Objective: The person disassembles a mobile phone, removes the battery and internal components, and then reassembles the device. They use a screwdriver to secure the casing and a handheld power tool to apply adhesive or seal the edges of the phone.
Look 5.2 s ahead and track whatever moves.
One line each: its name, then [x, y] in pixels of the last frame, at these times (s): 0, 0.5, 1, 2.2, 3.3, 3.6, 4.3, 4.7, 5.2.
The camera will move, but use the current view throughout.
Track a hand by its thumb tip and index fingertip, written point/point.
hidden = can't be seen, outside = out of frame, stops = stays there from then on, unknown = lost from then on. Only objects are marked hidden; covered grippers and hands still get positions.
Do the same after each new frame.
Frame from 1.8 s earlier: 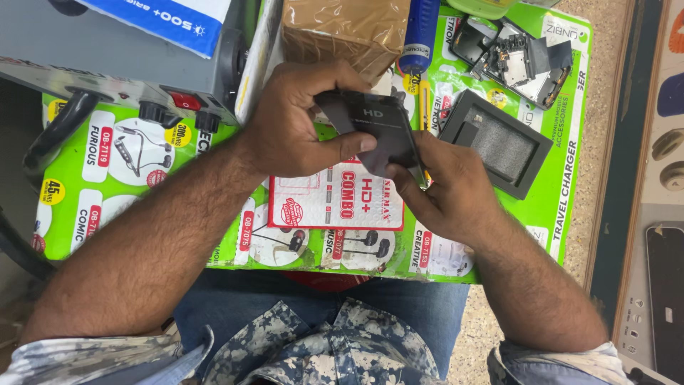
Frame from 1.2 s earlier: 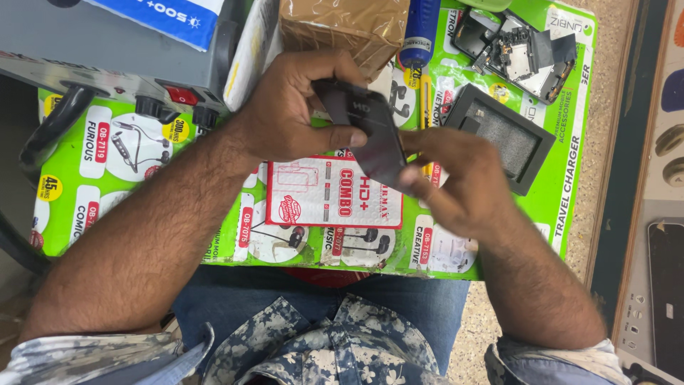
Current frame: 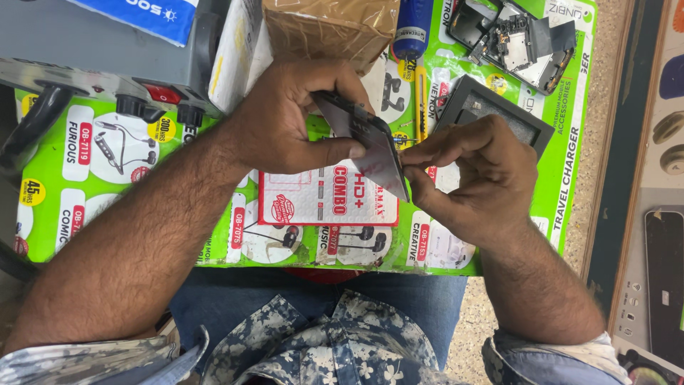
opened smartphone: [366, 143] [364, 145] [365, 146] [370, 113] [363, 183] [331, 175] [333, 192] [356, 192] [351, 194]
red and white combo box: [328, 192] [328, 192] [328, 192] [328, 192] [328, 192] [328, 192] [328, 192] [350, 219] [346, 223]
left hand: [359, 155]/[357, 117] [359, 156]/[354, 119] [360, 157]/[359, 121] [357, 138]/[359, 87] [182, 85]/[349, 74] [251, 120]/[350, 89] [339, 152]/[351, 116] stops
right hand: [412, 173]/[444, 158] [414, 172]/[445, 157] [414, 174]/[446, 159] [394, 155]/[392, 118] [400, 171]/[404, 159] [366, 191]/[358, 174] [369, 230]/[360, 184] [392, 225]/[372, 163] [388, 226]/[357, 162]

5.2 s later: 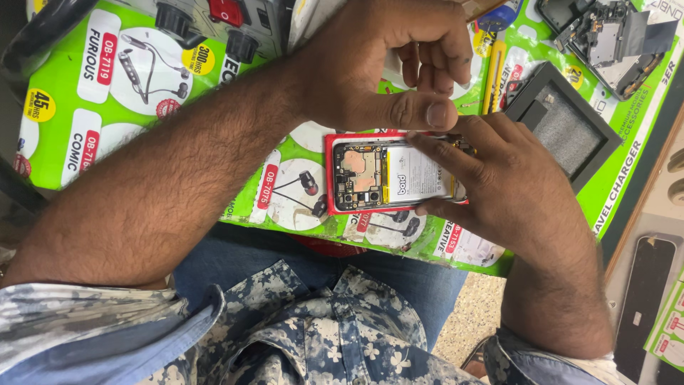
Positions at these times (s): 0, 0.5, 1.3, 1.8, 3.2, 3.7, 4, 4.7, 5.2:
opened smartphone: [398, 173] [385, 180] [393, 178] stops
black motherboard cover: [618, 36] [618, 36] [592, 63] [634, 47] [486, 91] [490, 93] [494, 90] [486, 153] [468, 104]
left hand: [441, 125]/[442, 83] [444, 131]/[415, 93] [454, 84]/[413, 84] [459, 77]/[410, 77] [446, 97]/[434, 86] [448, 109]/[447, 91] [450, 95]/[455, 78] [450, 156]/[432, 131] [459, 109]/[410, 110]
right hand: [428, 213]/[414, 140] [423, 217]/[419, 140] [560, 85]/[598, 61] [678, 69]/[681, 53] [479, 136]/[563, 63] [468, 135]/[548, 50] [478, 132]/[557, 40] [504, 126]/[545, 101] [426, 141]/[490, 76]

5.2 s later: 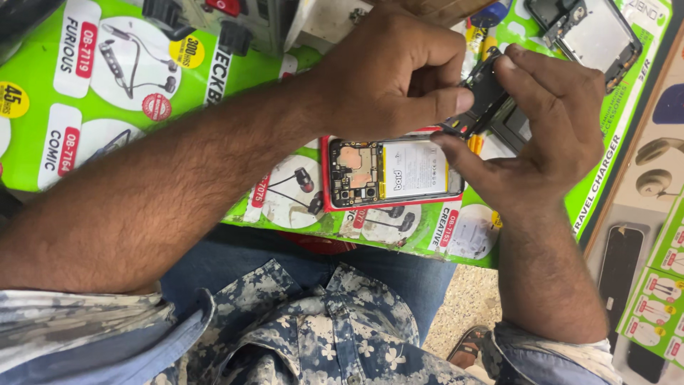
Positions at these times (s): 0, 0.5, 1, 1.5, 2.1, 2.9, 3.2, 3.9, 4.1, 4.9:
black motherboard cover: [481, 96] [360, 170] [356, 170] [355, 172] [354, 172] [366, 174] stops
left hand: [469, 102]/[419, 103] [468, 47]/[419, 65] [468, 50]/[432, 60] [464, 56]/[438, 58] [466, 53]/[437, 63] [459, 53]/[410, 72] [458, 55]/[411, 73] [458, 53]/[404, 71] stops
right hand: [433, 134]/[502, 70] [365, 213]/[369, 164] [358, 219]/[357, 166] [357, 226]/[359, 169] [359, 207]/[349, 152] [492, 107]/[526, 106] [559, 78]/[589, 63] [547, 63]/[563, 53] [578, 61]/[590, 47] [610, 60]/[613, 51]

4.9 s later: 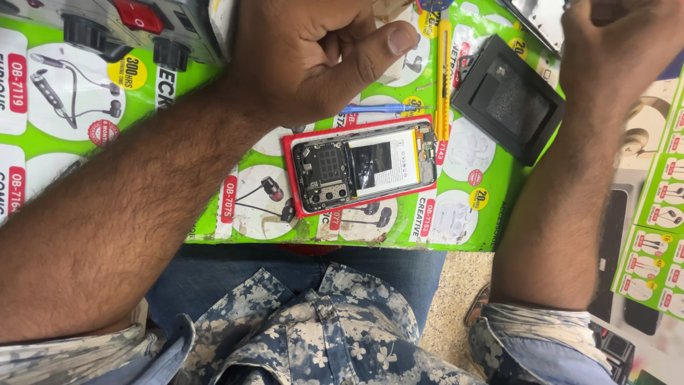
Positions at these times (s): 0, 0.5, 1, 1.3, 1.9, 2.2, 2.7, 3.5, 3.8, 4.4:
small black speaker module: hidden hidden [525, 56] [444, 75] [428, 78] [428, 88] [421, 82] [420, 70] [427, 67] [428, 89]
left hand: [402, 34]/[345, 62] [398, 35]/[358, 57] [405, 75]/[363, 81] [409, 113]/[367, 93] [405, 95]/[386, 88] [410, 109]/[383, 99] [410, 107]/[380, 103] [395, 90]/[371, 90] [402, 89]/[383, 85] [411, 106]/[394, 90]
right hand: [585, 8]/outside [612, 15]/[607, 7] [558, 40]/[563, 37] [466, 91]/[493, 84] [439, 80]/[464, 61] [430, 89]/[452, 75] [429, 86]/[439, 67] [593, 12]/outside outside [429, 104]/[446, 87]

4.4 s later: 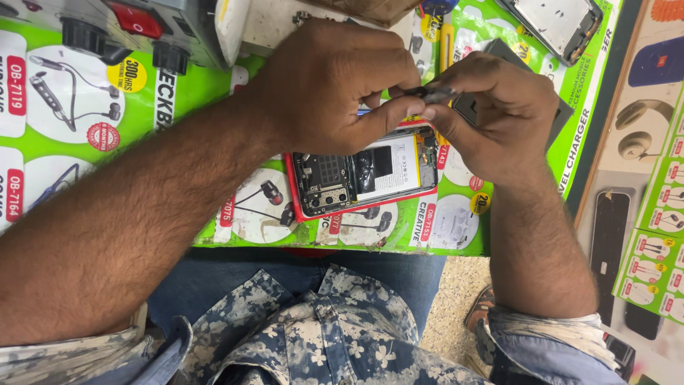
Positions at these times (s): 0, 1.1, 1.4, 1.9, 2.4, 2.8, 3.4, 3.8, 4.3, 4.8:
opened smartphone: [364, 172] [411, 185] [385, 182] [365, 177] [363, 178] [366, 178] [383, 188] [407, 180] stops
red and white combo box: [367, 203] [400, 199] [390, 199] [370, 201] [350, 198] stops
small black speaker module: [430, 94] [465, 122] [467, 127] [447, 142] [420, 167] [406, 167] stops
left hand: [413, 110]/[396, 95] [376, 231]/[395, 160] [357, 216]/[396, 151] [342, 214]/[391, 140] [358, 189]/[396, 140] [359, 188]/[393, 145] [365, 217]/[388, 183] [373, 224]/[387, 196] [391, 210]/[383, 194] [374, 214]/[382, 189]
right hand: [430, 108]/[447, 93] [474, 104]/[488, 87] [484, 98]/[485, 84] [468, 119]/[462, 106] [433, 154]/[424, 143] [417, 159]/[414, 142] [418, 158]/[414, 136] [424, 157]/[413, 134] [420, 160]/[415, 135] [418, 156]/[413, 136]

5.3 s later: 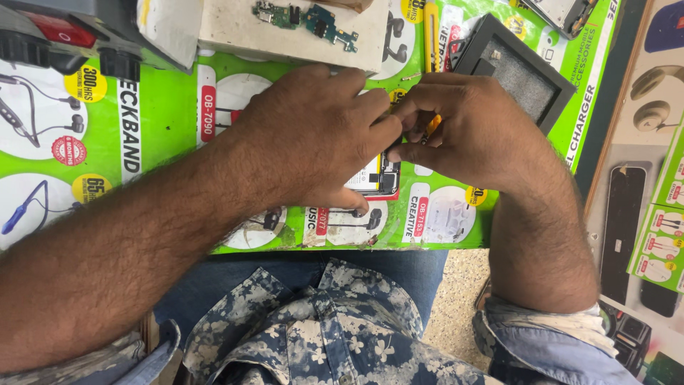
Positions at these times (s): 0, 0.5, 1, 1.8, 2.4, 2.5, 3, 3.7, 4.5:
phone frame with silver plate: [558, 11] [558, 11] [558, 11] [558, 14] [515, 15] [508, 16] [511, 22] [505, 22] [499, 26]
black foam tray: [512, 71] [512, 71] [512, 71] [512, 71] [503, 100] [500, 105] [497, 110] [492, 118] [489, 123]
left hand: [355, 210]/[373, 123] [350, 213]/[365, 142] [382, 191]/[389, 127] [408, 148]/[391, 113] [392, 121]/[382, 82] [398, 119]/[376, 82] [384, 108]/[376, 78] stops
right hand: [405, 153]/[405, 125] [396, 171]/[403, 130] [410, 160]/[409, 126] [544, 44]/outside [523, 52]/outside [520, 58]/outside [520, 71]/[570, 4] [517, 76]/[551, 6] [513, 79]/[554, 5]

